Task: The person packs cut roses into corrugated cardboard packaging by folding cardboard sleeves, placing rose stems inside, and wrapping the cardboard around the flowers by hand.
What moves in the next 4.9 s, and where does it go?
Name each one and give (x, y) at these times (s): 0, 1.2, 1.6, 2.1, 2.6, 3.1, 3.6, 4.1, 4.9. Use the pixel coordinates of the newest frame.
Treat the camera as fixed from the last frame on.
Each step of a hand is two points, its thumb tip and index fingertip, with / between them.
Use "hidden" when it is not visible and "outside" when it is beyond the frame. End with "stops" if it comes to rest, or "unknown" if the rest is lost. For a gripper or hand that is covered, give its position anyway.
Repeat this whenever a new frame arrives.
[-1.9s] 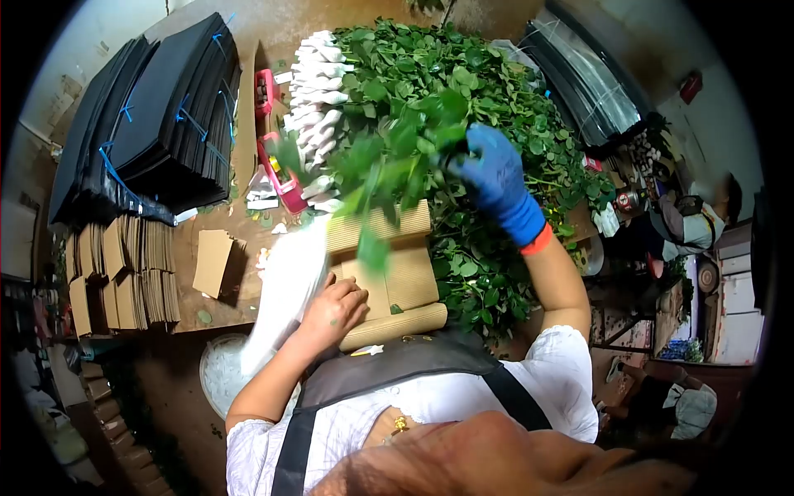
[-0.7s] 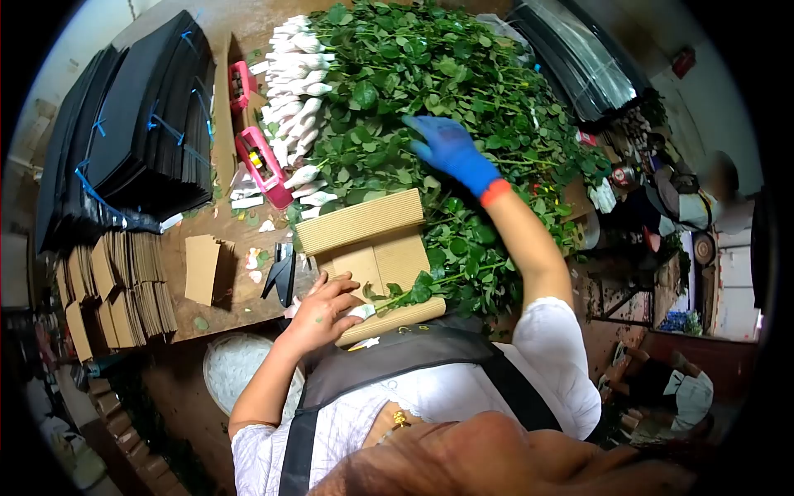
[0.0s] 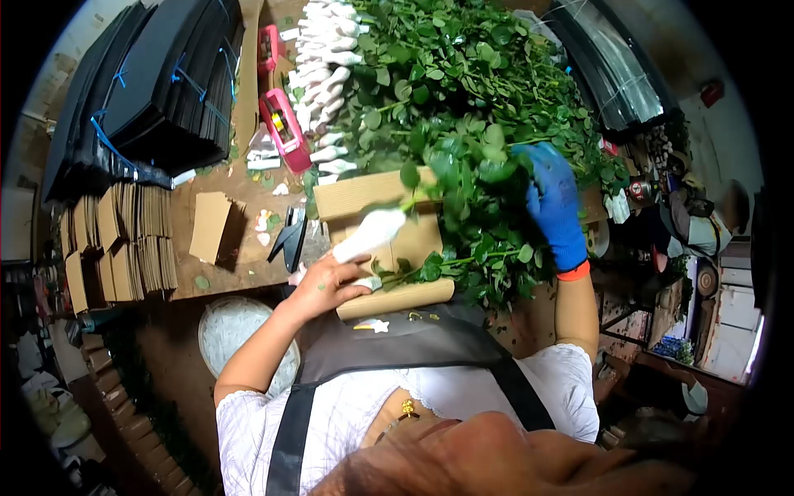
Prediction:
long-stemmed pink rose: (478, 174) (443, 251) stops
long-stemmed pink rose: hidden (455, 192) (447, 238) stops
long-stemmed pink rose: hidden hidden hidden (424, 131) (459, 225) (464, 224) (472, 221) (454, 221) (454, 221)
left hand: (367, 293)/(364, 273) (369, 274)/(369, 259) (371, 272)/(365, 235) (368, 259)/(364, 244) (361, 256)/(346, 217) (368, 255)/(345, 216) (367, 254)/(360, 225) stops
right hand: (526, 178)/(522, 154) (503, 185)/(490, 163) (477, 238)/(470, 231) (444, 130)/(443, 123) (497, 233)/(481, 210) (514, 237)/(501, 218) (505, 227)/(498, 197) (496, 119)/(498, 103) (558, 171)/(554, 154)

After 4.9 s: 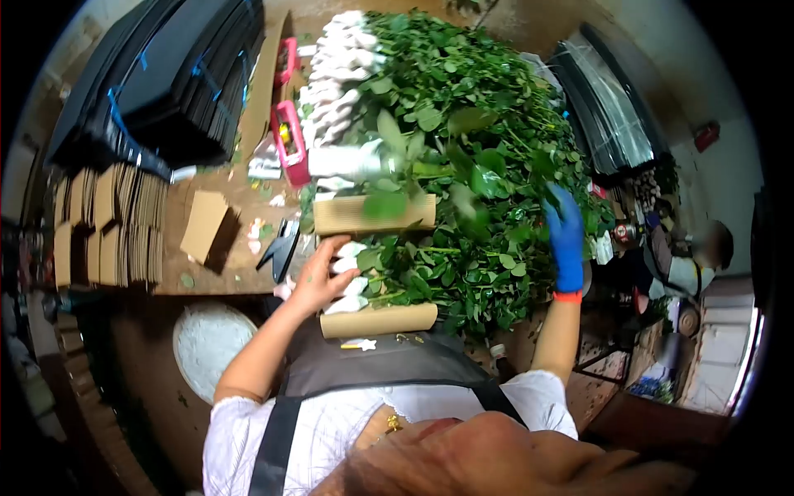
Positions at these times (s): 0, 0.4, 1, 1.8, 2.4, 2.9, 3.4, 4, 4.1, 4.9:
long-stemmed pink rose: (431, 280) (431, 280) (431, 280) (431, 280) (431, 280) (431, 280) (431, 280) (431, 280) (431, 280) (417, 272)
long-stemmed pink rose: (465, 174) (431, 240) (427, 233) stops
bunch of white mesh bud sleeves: hidden (352, 243) (344, 243) (294, 252) (310, 276) (326, 291) (304, 302) (237, 322) (205, 350) hidden
left hand: (357, 273)/(348, 241) (348, 271)/(341, 241) (334, 245)/(330, 252) (285, 253)/(289, 262) (311, 264)/(309, 273) (339, 292)/(324, 293) (326, 304)/(311, 300) (239, 326)/(229, 324) (236, 337)/(221, 327) (347, 303)/(322, 265)
right hand: (546, 208)/(544, 191) (465, 245)/(457, 218) (371, 249)/(379, 239) (373, 251)/(378, 236) (373, 261)/(376, 237) (380, 287)/(385, 276) (367, 305)/(375, 291) (378, 302)/(385, 297) (379, 299)/(384, 297) (369, 285)/(373, 273)

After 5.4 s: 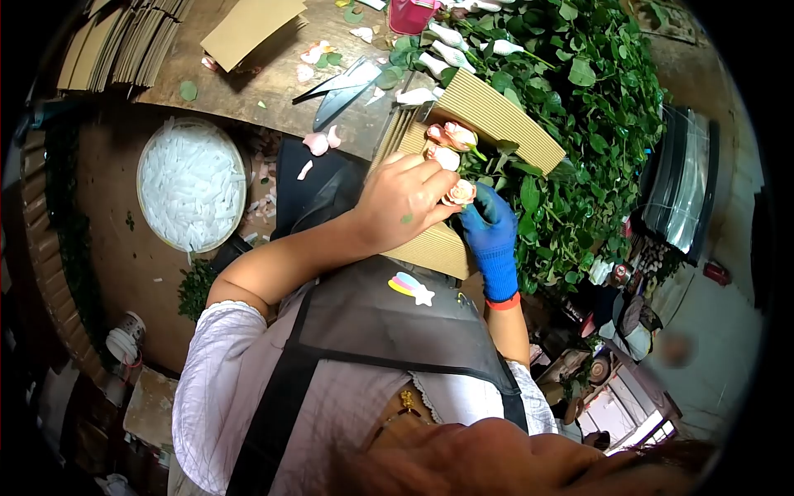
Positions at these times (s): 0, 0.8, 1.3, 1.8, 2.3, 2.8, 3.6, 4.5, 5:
long-stemmed pink rose: (490, 208) (493, 222) (606, 77) hidden hidden hidden hidden hidden hidden
long-stemmed pink rose: hidden hidden hidden (660, 58) (556, 179) (517, 233) (493, 213) (489, 213) hidden
white mesh bud sleeve: hidden hidden hidden outside (447, 119) (433, 179) (365, 132) (240, 93) (240, 93)
left hand: (451, 208)/(454, 183) (423, 196)/(424, 172) (285, 195)/(270, 173) (353, 156)/(346, 137) (428, 192)/(442, 103) (426, 182)/(426, 173) (338, 133)/(328, 132) (410, 207)/(405, 157) (426, 197)/(423, 143)
right hand: (458, 205)/(466, 186) (469, 209)/(474, 190) (629, 99)/(635, 95) (682, 131)/(690, 119) (632, 263)/(639, 240) (548, 253)/(559, 230) (463, 204)/(471, 191) (452, 202)/(458, 196) (460, 188)/(474, 171)

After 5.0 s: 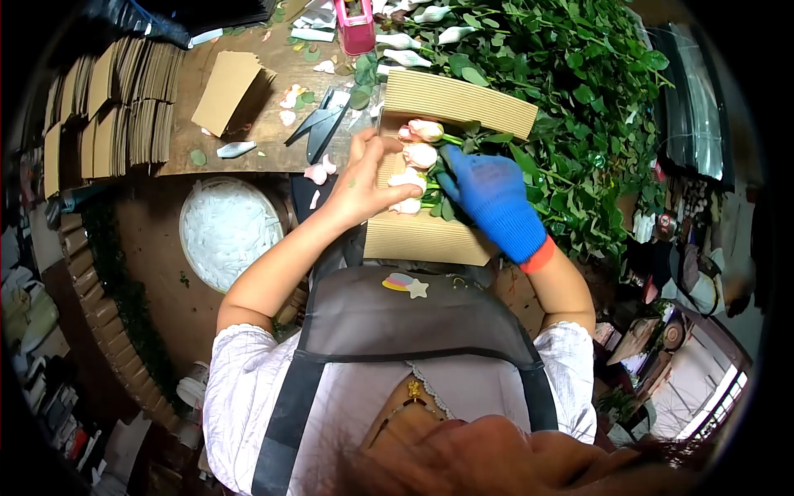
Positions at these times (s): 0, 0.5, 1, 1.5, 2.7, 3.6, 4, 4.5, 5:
small cardboard divider: (227, 92) (227, 92) (227, 92) (227, 92) (227, 92) (217, 76) (403, 135) (444, 174) (429, 169)
left hand: (413, 194)/(395, 146) (415, 192)/(406, 150) (418, 175)/(412, 154) (416, 174)/(400, 142) (415, 153)/(403, 138) (238, 110)/(187, 81) (395, 201)/(343, 109) (316, 134)/(299, 104) (411, 206)/(428, 144)
right hand: (442, 176)/(451, 157) (434, 176)/(438, 158) (435, 160)/(441, 131) (433, 152)/(441, 143) (445, 154)/(434, 126) (462, 196)/(460, 166) (399, 175)/(397, 154) (450, 179)/(450, 179) (429, 177)/(458, 179)

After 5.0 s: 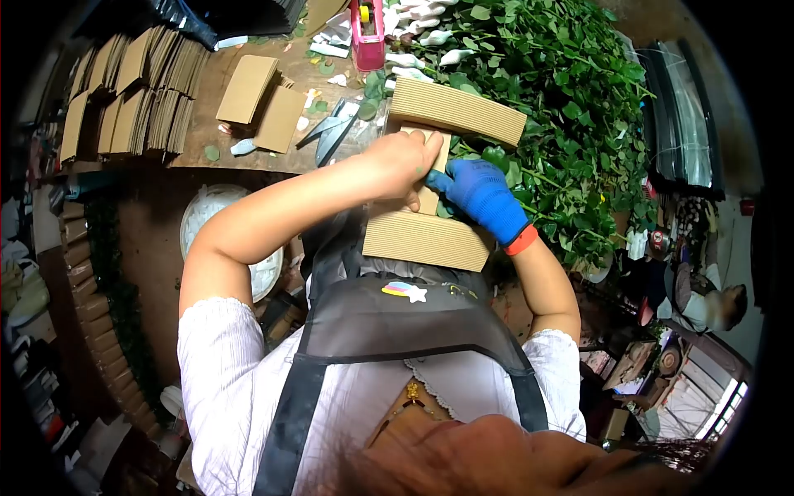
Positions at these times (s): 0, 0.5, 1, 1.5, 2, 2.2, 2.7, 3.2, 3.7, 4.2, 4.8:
corrugated cardboard wrap: (440, 177) (447, 175) (444, 158) (438, 159) (442, 167) (434, 165) (427, 165) (426, 167) (422, 166) (423, 164) (432, 165)
small cardboard divider: (428, 171) (428, 174) (425, 145) (420, 138) hidden hidden hidden hidden hidden hidden hidden
black plier stapler: (330, 129) (330, 129) (330, 129) (330, 129) (330, 129) (336, 123) (357, 166) (365, 178) (343, 214) (330, 162) (334, 141)
left hand: (410, 204)/(428, 147) (412, 198)/(431, 143) (418, 148)/(421, 135) (408, 198)/(433, 182) (395, 195)/(406, 178) (345, 145)/(326, 114) (342, 192)/(352, 155) (345, 201)/(344, 182) (331, 202)/(331, 195) (328, 142)/(332, 133) (318, 151)/(319, 125)
right hand: (428, 179)/(454, 184) (454, 265)/(458, 237) (442, 160)/(450, 155) (457, 102)/(461, 81) (441, 188)/(430, 164) (443, 197)/(430, 166) (443, 196)/(431, 164) (444, 196)/(431, 164) (449, 197)/(430, 165) (449, 198)/(430, 165) (419, 220)/(426, 172)

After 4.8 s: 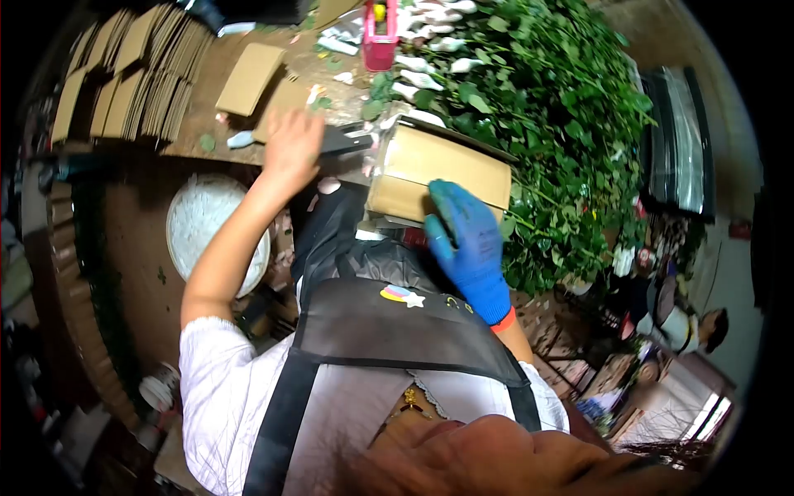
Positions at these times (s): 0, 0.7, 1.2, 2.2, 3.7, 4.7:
corrugated cardboard wrap: (440, 176) (463, 188) (455, 188) (469, 185) (450, 185) (438, 184)
black plier stapler: (337, 141) (538, 211) (494, 241) (407, 173) (333, 140) (333, 140)
left hand: (320, 150)/(324, 123) (455, 227)/(490, 168) (450, 215)/(481, 186) (435, 201)/(427, 143) (438, 158)/(417, 162) (388, 87)/(389, 96)
right hand: (422, 230)/(433, 183) (507, 224)/(525, 206) (483, 270)/(511, 237) (477, 228)/(488, 190) (482, 228)/(483, 202) (398, 64)/(390, 80)

